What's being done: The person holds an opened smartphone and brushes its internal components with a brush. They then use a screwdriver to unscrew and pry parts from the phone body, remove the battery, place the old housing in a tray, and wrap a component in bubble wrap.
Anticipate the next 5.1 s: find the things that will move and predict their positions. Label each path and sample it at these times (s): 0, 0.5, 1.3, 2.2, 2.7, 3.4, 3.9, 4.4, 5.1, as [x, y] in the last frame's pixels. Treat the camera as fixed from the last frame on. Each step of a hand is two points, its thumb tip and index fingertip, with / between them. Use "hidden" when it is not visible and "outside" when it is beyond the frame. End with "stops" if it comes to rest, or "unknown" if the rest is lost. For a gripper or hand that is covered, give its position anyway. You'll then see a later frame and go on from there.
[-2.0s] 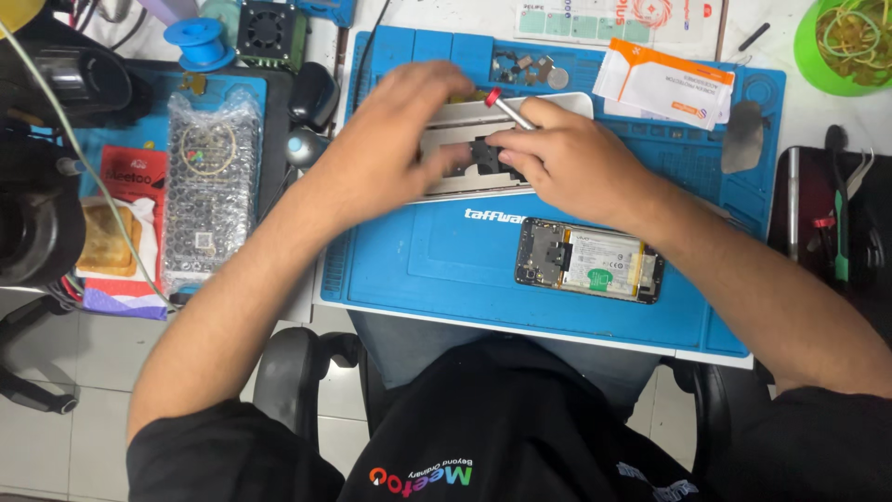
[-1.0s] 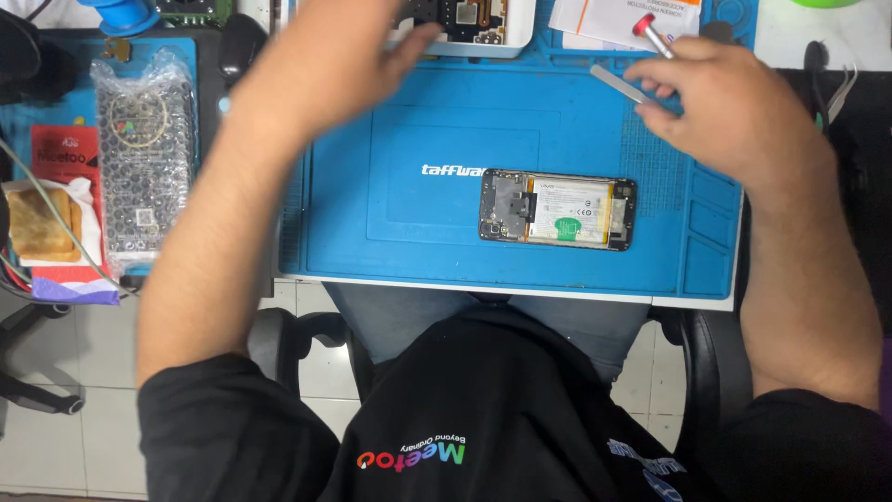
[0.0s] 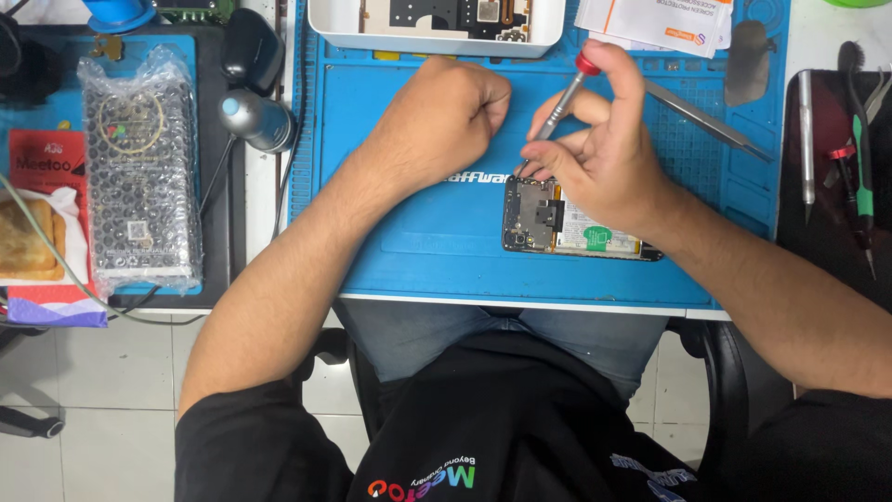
red-capped precision screwdriver: [559, 110] [551, 116] [509, 138] [538, 144] [540, 151] [542, 152] [543, 146] [556, 140] [543, 162]
metal tweezers: [705, 120] [705, 120] [702, 121] [457, 90] [464, 166] [456, 165] [460, 160] [464, 150] [266, 54]
left hand: [483, 115]/[485, 125] [482, 101]/[491, 89] [638, 118]/[666, 81] [415, 101]/[434, 70] [464, 178]/[473, 158] [462, 176]/[484, 167] [454, 170]/[482, 162] [466, 159]/[480, 148] [362, 40]/[404, 10]
right hand: [538, 149]/[592, 58] [531, 154]/[569, 71] [500, 154]/[515, 128] [538, 153]/[547, 125] [544, 168]/[559, 125] [551, 158]/[561, 117] [540, 168]/[565, 109] [543, 172]/[575, 96] [551, 176]/[555, 149]

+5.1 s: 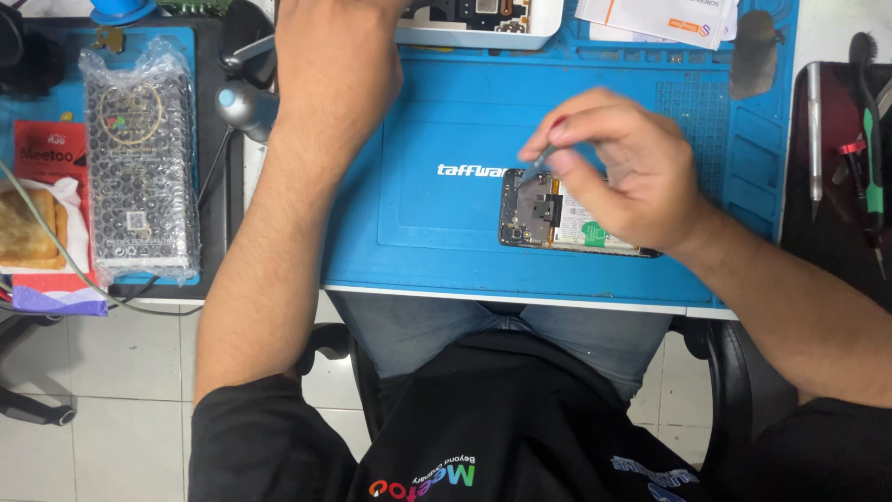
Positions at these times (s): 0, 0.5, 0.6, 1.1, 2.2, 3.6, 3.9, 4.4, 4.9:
red-capped precision screwdriver: [544, 156] [538, 161] [540, 164] [546, 172] [533, 186] [534, 172] [534, 169] [531, 180] [560, 153]
metal tweezers: [265, 46] [263, 53] [384, 98] [416, 170] [395, 195] [387, 186] [388, 188] [390, 201] [376, 223]
left hand: [364, 34]/[406, 3] [407, 59]/[422, 41] [434, 112]/[452, 91] [473, 197]/[487, 184] [476, 222]/[475, 214] [465, 214]/[473, 202] [464, 217]/[471, 205] [472, 225]/[474, 211] [465, 224]/[486, 193]
right hand: [552, 171]/[555, 143] [551, 177]/[551, 144] [549, 178]/[552, 147] [547, 190]/[558, 157] [548, 195]/[553, 177] [524, 188]/[534, 151] [532, 188]/[536, 160] [535, 199]/[536, 185] [541, 175]/[577, 111]

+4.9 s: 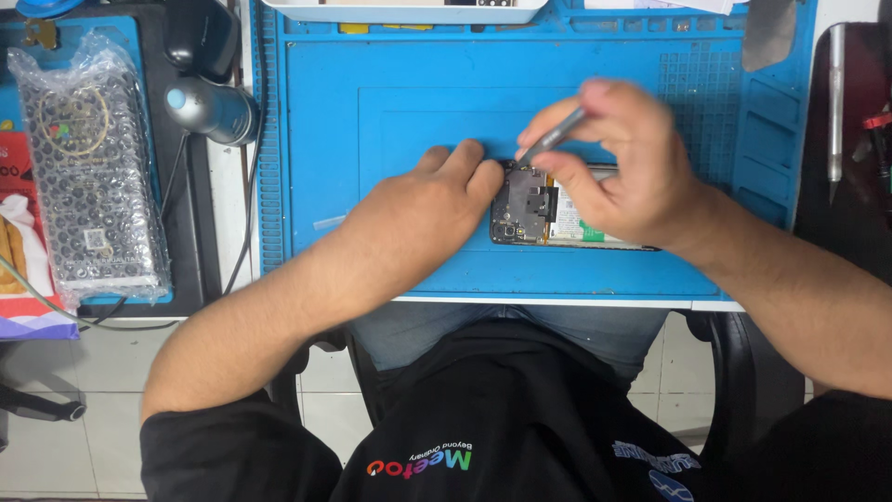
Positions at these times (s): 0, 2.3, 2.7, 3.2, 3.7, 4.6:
red-capped precision screwdriver: [555, 135] [512, 193] [518, 174] [540, 182] [534, 180] [545, 146]
metal tweezers: [362, 216] [226, 65] [376, 167] [369, 196] [368, 197] [379, 227]
left hand: [457, 213]/[477, 178] [424, 32]/[417, 16] [449, 179]/[478, 148] [454, 222]/[479, 202] [461, 233]/[478, 214] [463, 235]/[485, 211]
right hand: [535, 158]/[572, 90] [517, 212]/[512, 197] [527, 192]/[523, 171] [541, 194]/[539, 178] [534, 197]/[541, 182] [538, 161]/[560, 94]

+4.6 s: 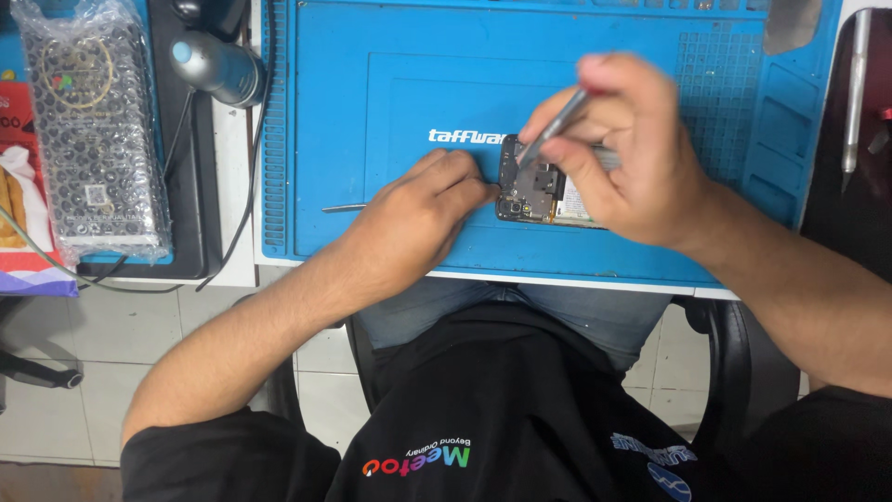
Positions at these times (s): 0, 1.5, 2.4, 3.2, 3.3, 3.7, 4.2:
red-capped precision screwdriver: [556, 125] [526, 129] [543, 135] [523, 140] [523, 138] [519, 139] [525, 144]
metal tweezers: [383, 204] hidden [367, 151] [371, 141] [371, 141] [380, 135] [386, 154]
right hand: [547, 143]/[575, 70] [541, 141]/[541, 103] [551, 147]/[542, 129] [536, 144]/[532, 133] [537, 144]/[533, 133] [527, 151]/[531, 128] [532, 152]/[533, 126]

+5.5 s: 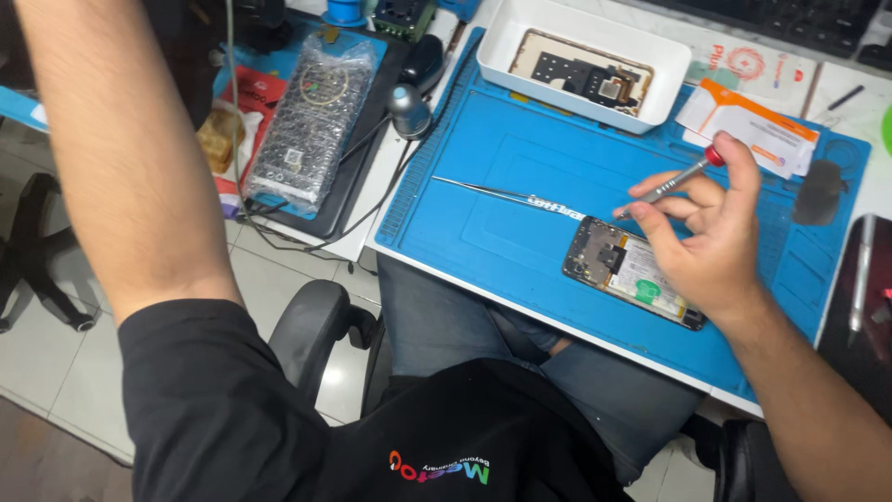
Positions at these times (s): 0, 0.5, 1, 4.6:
red-capped precision screwdriver: [675, 181] [643, 178] [670, 170] hidden
metal tweezers: [502, 195] [502, 195] [502, 195] [526, 104]
right hand: [639, 209]/[712, 145] [615, 207]/[679, 136] [630, 200]/[720, 129] unknown

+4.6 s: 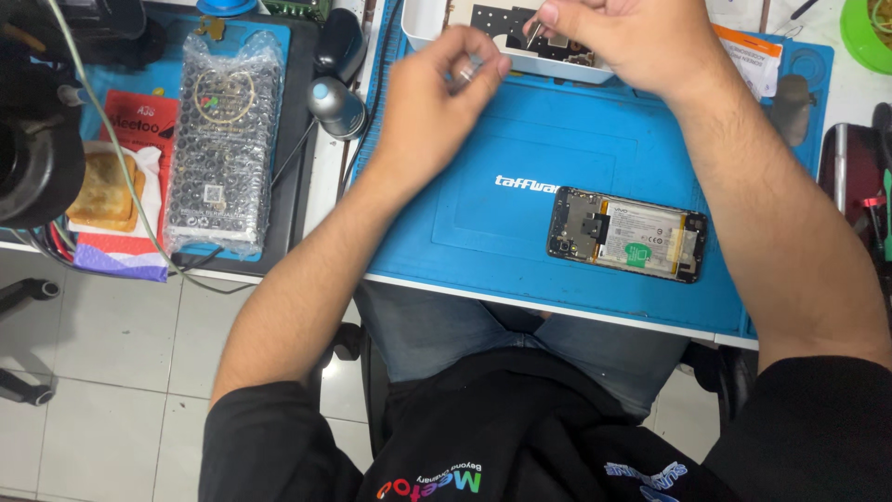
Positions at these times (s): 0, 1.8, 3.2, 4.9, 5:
red-capped precision screwdriver: hidden [593, 83] [569, 209] [583, 52] [612, 103]
metal tweezers: [467, 68] [491, 62] [494, 155] [454, 212] [459, 212]
left hand: [509, 78]/[493, 63] [494, 80]/[513, 67] [496, 162]/[504, 140] [518, 216]/[519, 205] [516, 217]/[519, 206]

